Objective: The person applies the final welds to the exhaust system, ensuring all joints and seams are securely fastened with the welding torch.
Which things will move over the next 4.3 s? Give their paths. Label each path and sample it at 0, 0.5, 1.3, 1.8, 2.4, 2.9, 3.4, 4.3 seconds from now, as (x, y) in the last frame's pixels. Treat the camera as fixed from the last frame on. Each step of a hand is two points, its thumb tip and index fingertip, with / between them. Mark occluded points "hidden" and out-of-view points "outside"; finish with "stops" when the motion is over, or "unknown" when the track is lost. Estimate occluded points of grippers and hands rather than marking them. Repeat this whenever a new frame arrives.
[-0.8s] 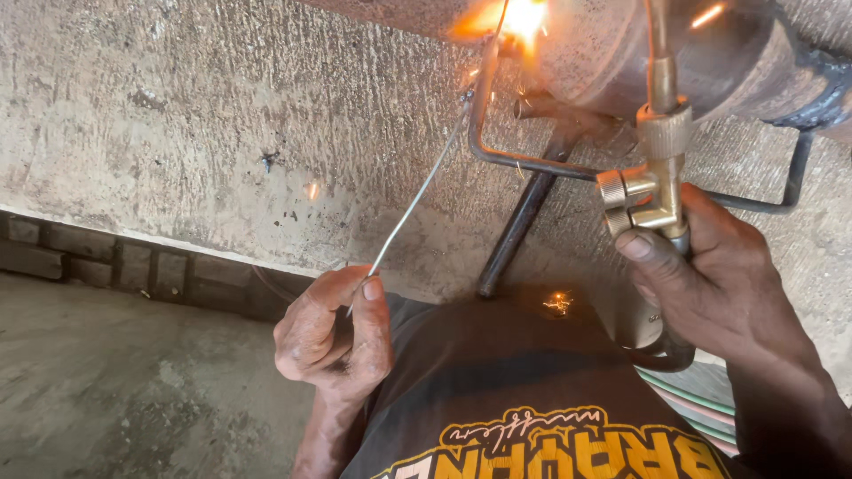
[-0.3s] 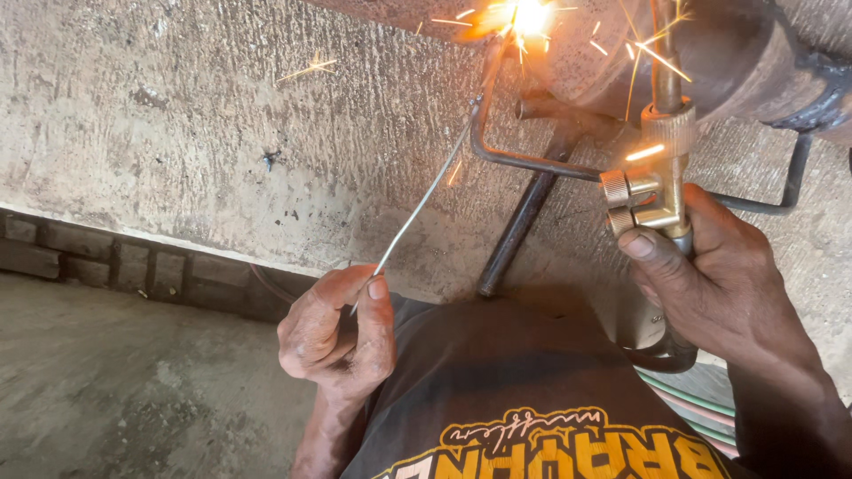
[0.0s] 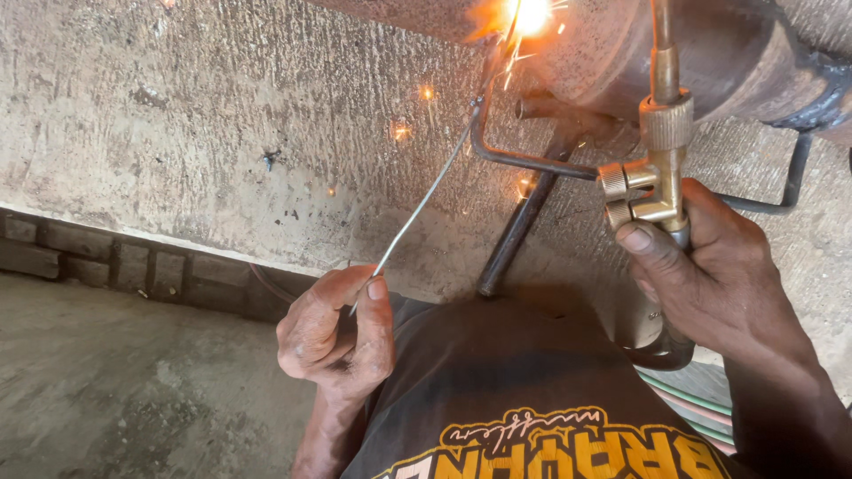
brass gas welding torch: (666, 184) (667, 197) (820, 288) (487, 298) (421, 236) (420, 223) stops
thin metal filler rod: (435, 184) (434, 184) (378, 189) (305, 121) (305, 31) (318, 22) (314, 14) (319, 8)
left hand: (378, 290)/(364, 284) (375, 291)/(362, 283) (299, 309)/(305, 302) (152, 162)/(153, 171) (148, 68)/(155, 69) (158, 55)/(161, 62) (152, 46)/(157, 58) (152, 40)/(162, 51)
right hand: (628, 236)/(616, 201) (630, 245)/(619, 212) (789, 315)/(727, 303) (481, 330)/(430, 288) (393, 253)/(354, 235) (392, 237)/(355, 223) (390, 233)/(358, 219) (386, 232)/(358, 221)

